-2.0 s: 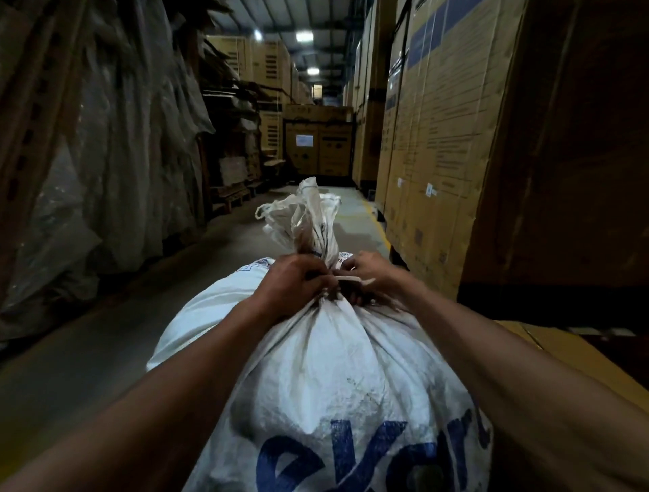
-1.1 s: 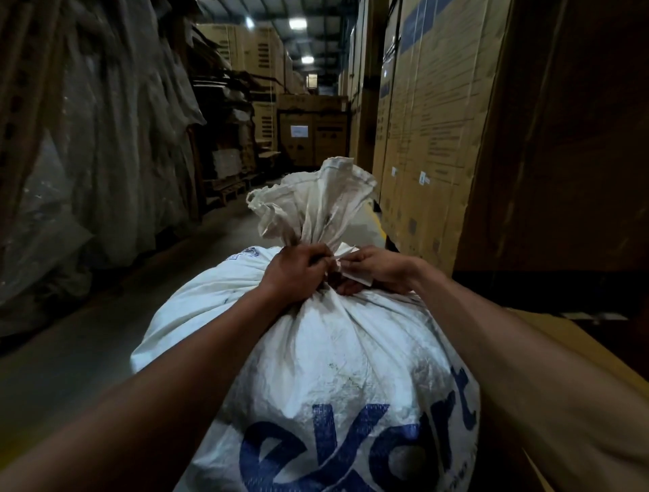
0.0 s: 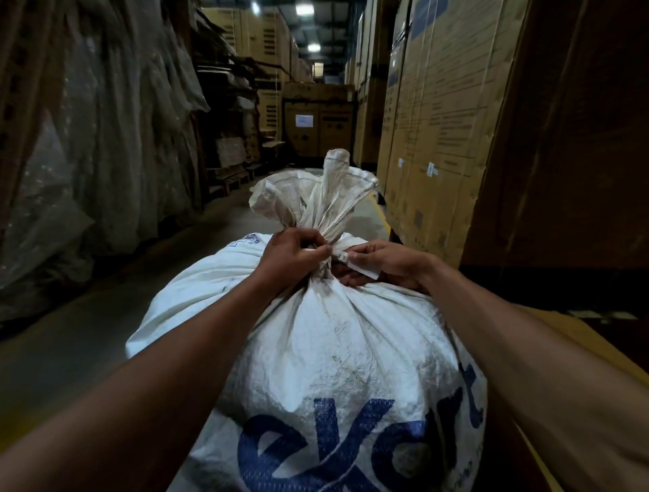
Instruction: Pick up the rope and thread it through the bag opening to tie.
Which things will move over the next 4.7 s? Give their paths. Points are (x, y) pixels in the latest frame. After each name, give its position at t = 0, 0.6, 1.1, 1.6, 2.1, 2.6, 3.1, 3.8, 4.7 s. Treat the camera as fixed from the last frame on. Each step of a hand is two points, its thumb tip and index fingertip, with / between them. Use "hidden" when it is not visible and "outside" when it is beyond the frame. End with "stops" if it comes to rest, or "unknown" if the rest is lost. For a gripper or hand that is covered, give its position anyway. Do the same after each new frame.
white flat tie rope: (342, 257) (341, 256) (341, 257) (336, 263) (331, 264) (324, 263) (324, 263) (322, 262) (308, 259)
left hand: (329, 249)/(325, 253) (325, 253)/(322, 254) (332, 254)/(325, 256) (325, 264)/(328, 256) (322, 261)/(327, 255) (318, 263)/(325, 257) (314, 264)/(323, 256) (312, 264)/(318, 253) (303, 261)/(308, 248)
right hand: (349, 257)/(336, 264) (349, 257)/(337, 265) (347, 255)/(337, 268) (347, 263)/(341, 261) (341, 264)/(337, 261) (362, 262)/(334, 261) (338, 260)/(331, 258) (351, 260)/(314, 259) (315, 257)/(312, 256)

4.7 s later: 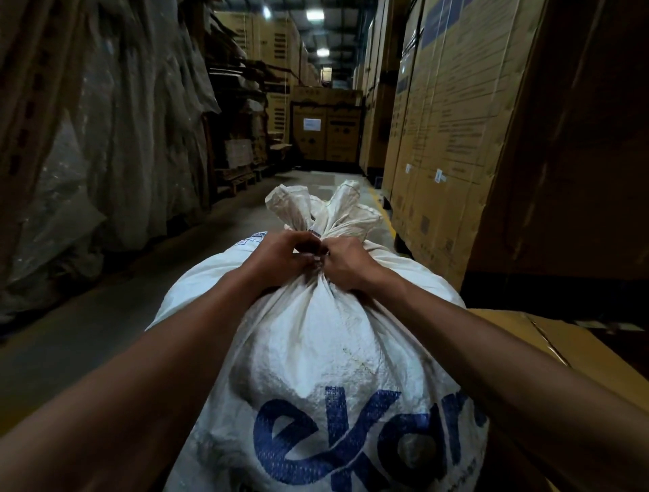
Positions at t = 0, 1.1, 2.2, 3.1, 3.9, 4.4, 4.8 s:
white flat tie rope: (319, 260) (293, 255) (304, 244) (320, 261) stops
left hand: (315, 262)/(319, 249) (308, 259)/(295, 230) (301, 232)/(286, 229) (312, 261)/(309, 264) (311, 263)/(309, 267) (313, 259)/(309, 262) (310, 256)/(312, 259)
right hand: (326, 258)/(323, 257) (325, 254)/(296, 234) (325, 262)/(323, 249) (324, 264)/(329, 252) stops

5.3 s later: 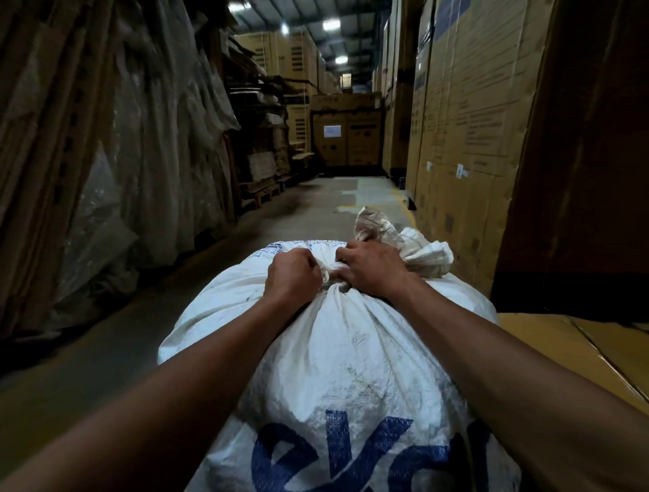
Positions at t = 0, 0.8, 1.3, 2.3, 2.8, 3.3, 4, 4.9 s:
left hand: (314, 267)/(315, 270) (322, 271)/(312, 260) (319, 283)/(313, 255) (331, 285)/(312, 268) (332, 285)/(317, 270) (328, 284)/(319, 269) (325, 280)/(313, 272) (324, 279)/(317, 281)
right hand: (328, 270)/(338, 258) (330, 271)/(338, 257) (329, 270)/(337, 257) (332, 272)/(334, 265) (327, 274)/(325, 267) (330, 277)/(327, 268) (330, 280)/(326, 269) (319, 254)/(328, 250)

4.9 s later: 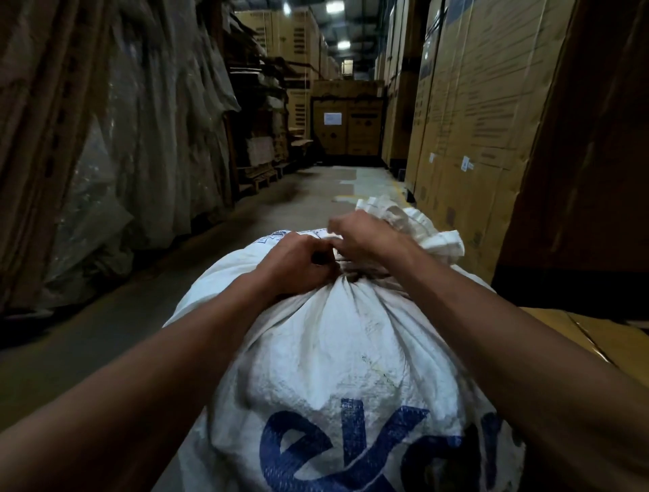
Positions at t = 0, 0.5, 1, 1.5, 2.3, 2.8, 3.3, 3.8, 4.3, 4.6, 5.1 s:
white flat tie rope: (335, 252) (329, 272) (333, 276) (338, 278) (340, 284) (337, 284) (339, 276) (347, 276) (352, 269) hidden hidden
left hand: (332, 265)/(324, 267) (336, 256)/(328, 262) (337, 251)/(337, 260) (335, 268)/(326, 274) (331, 277)/(329, 278) (327, 282)/(329, 289) (340, 266)/(331, 280) (343, 282)/(333, 271) (337, 273)/(332, 266) (365, 270)/(360, 247) (335, 224)/(324, 218)
right hand: (327, 239)/(336, 237) (329, 274)/(350, 256) (330, 283)/(349, 268) (344, 274)/(345, 272) (347, 281)/(345, 276) (343, 281)/(340, 278) (347, 270)/(346, 270) (360, 257)/(358, 249) (356, 226)/(356, 224) (369, 207)/(361, 205) (346, 202)/(361, 211)

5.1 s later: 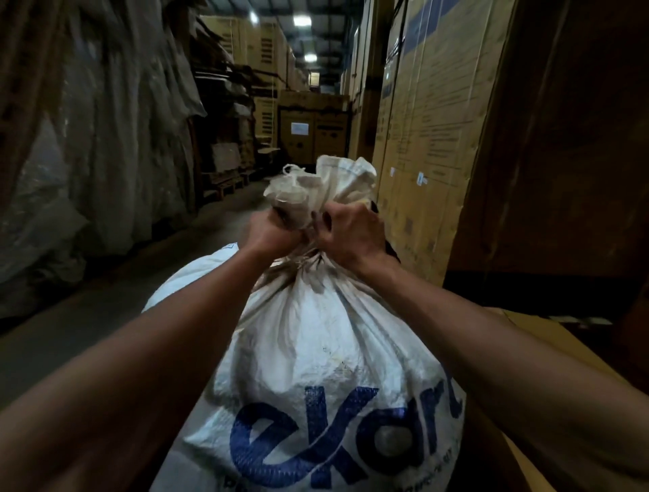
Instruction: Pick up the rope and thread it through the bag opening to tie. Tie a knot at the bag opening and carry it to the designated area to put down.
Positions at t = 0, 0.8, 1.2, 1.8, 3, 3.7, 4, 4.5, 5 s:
white woven ekart sack: (316, 340) (311, 339) (313, 342) (310, 345) (312, 356) (312, 355) (311, 355) (310, 355) (313, 345)
left hand: (304, 230)/(293, 225) (277, 241)/(312, 213) (278, 214)/(266, 215) (285, 200)/(273, 201) (271, 291)/(274, 269) (283, 293)/(273, 284) (281, 285)/(280, 279) (281, 276)/(273, 263) (288, 252)/(274, 234)
right hand: (313, 211)/(327, 218) (296, 217)/(302, 206) (328, 198)/(315, 205) (325, 193)/(315, 203) (341, 300)/(329, 258) (325, 298)/(320, 280) (325, 298)/(320, 279) (332, 290)/(324, 271) (333, 255)/(335, 236)

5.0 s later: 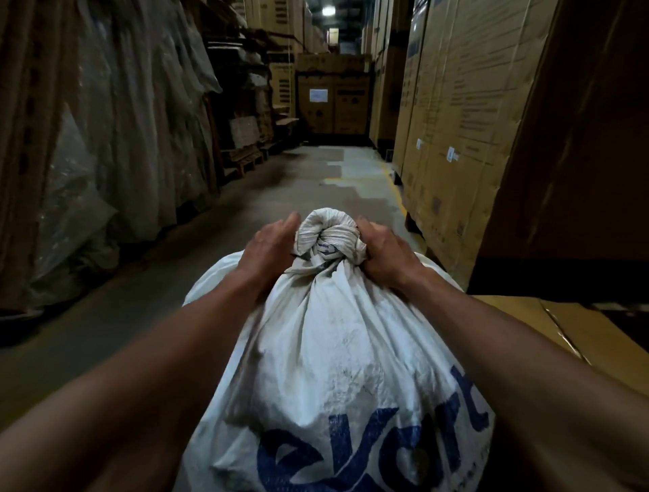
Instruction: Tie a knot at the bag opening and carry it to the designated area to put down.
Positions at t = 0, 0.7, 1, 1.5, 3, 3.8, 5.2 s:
white woven ekart sack: (337, 350) (331, 155) outside hidden outside outside (323, 25)
left hand: (309, 253)/(294, 236) (276, 50)/(264, 14) outside unknown
right hand: (356, 256)/(358, 235) (369, 58)/(361, 29) outside unknown

